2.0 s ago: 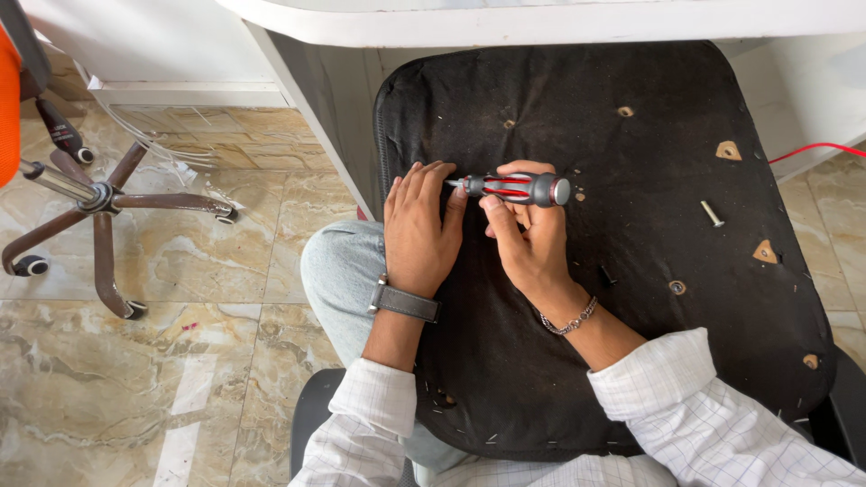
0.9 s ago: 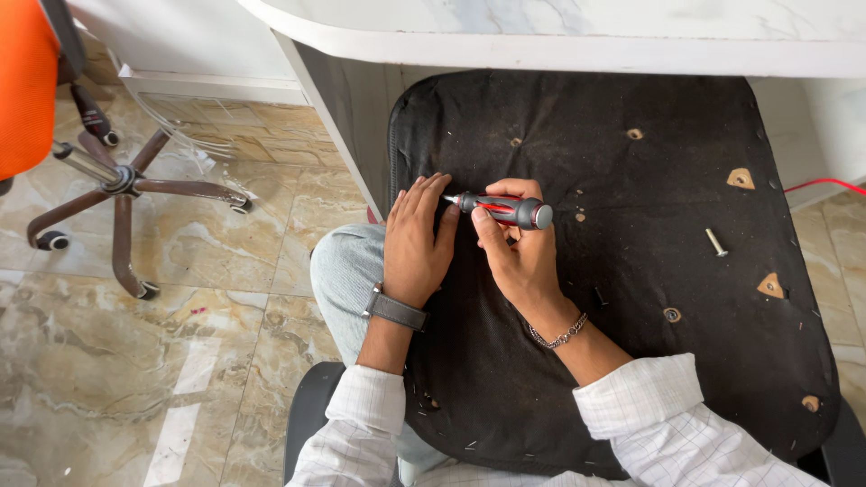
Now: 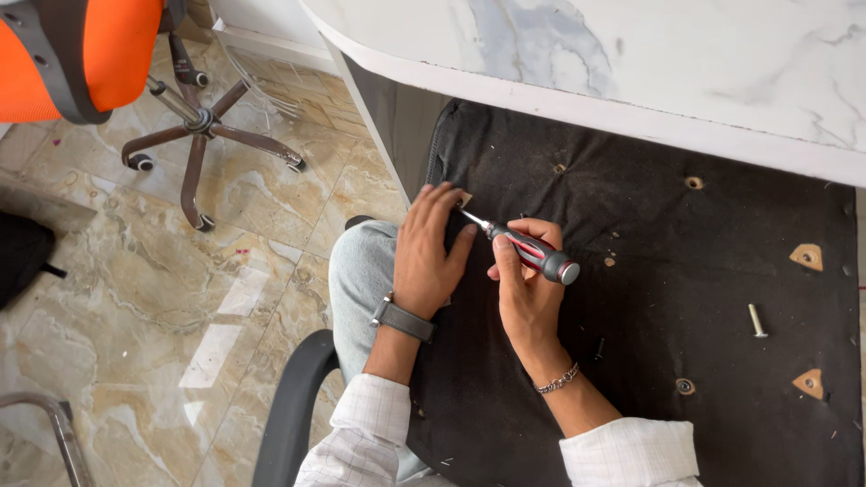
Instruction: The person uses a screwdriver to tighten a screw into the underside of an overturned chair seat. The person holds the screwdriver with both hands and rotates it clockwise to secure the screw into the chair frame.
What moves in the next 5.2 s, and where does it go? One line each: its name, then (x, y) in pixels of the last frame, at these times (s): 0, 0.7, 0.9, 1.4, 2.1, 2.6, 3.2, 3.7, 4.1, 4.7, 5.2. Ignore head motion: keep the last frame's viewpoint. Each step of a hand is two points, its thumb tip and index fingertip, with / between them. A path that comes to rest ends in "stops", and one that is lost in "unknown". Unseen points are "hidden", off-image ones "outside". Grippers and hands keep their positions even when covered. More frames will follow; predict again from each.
red and grey screwdriver: (528, 250) (526, 259) (531, 254) (539, 261) (542, 196) (526, 194) (506, 190) (508, 195) (504, 201) (517, 205) (523, 206)
black chair seat: (636, 311) (623, 303) (607, 302) (599, 297) (603, 315) (605, 318) (614, 317) (609, 316) (612, 312) (589, 321) (592, 323)
left hand: (470, 230)/(458, 193) (452, 221)/(425, 181) (451, 216)/(421, 176) (441, 215)/(414, 190) (479, 218)/(472, 213) (475, 214)/(470, 206) (468, 217)/(465, 190) (471, 216)/(472, 196) (476, 220)/(467, 207) (471, 222)/(464, 220) (475, 223)/(466, 223)
right hand: (498, 237)/(507, 226) (500, 248)/(508, 237) (508, 246)/(516, 235) (516, 251)/(523, 241) (511, 202)/(531, 185) (476, 203)/(518, 189) (470, 215)/(486, 187) (469, 212)/(490, 193) (479, 223)/(496, 180) (478, 220)/(490, 191) (480, 221)/(493, 194)

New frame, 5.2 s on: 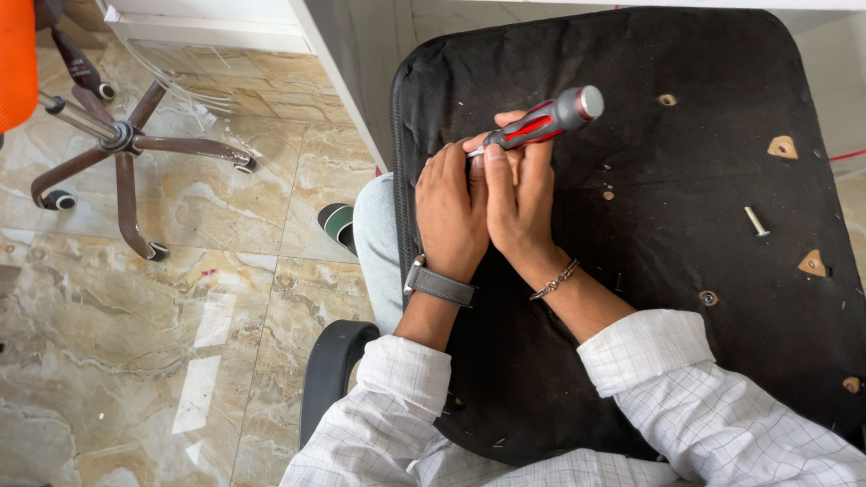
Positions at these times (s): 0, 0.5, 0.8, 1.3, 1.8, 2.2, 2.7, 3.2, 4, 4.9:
red and grey screwdriver: (534, 126) (533, 124) (533, 125) (532, 123) (536, 125) (521, 128) (513, 130) (510, 130) stops
left hand: (484, 158)/(473, 163) (485, 157)/(477, 160) (483, 157)/(474, 157) (489, 157)/(477, 152) (483, 159)/(473, 158) (487, 157)/(480, 136) (491, 162)/(479, 139) stops
right hand: (495, 148)/(502, 117) (496, 146)/(503, 115) (496, 148)/(504, 117) (498, 146)/(508, 114) (495, 149)/(505, 117) (482, 146)/(497, 136) (485, 149)/(507, 121) (494, 159)/(510, 116) (478, 154)/(496, 120) (484, 154)/(496, 126)

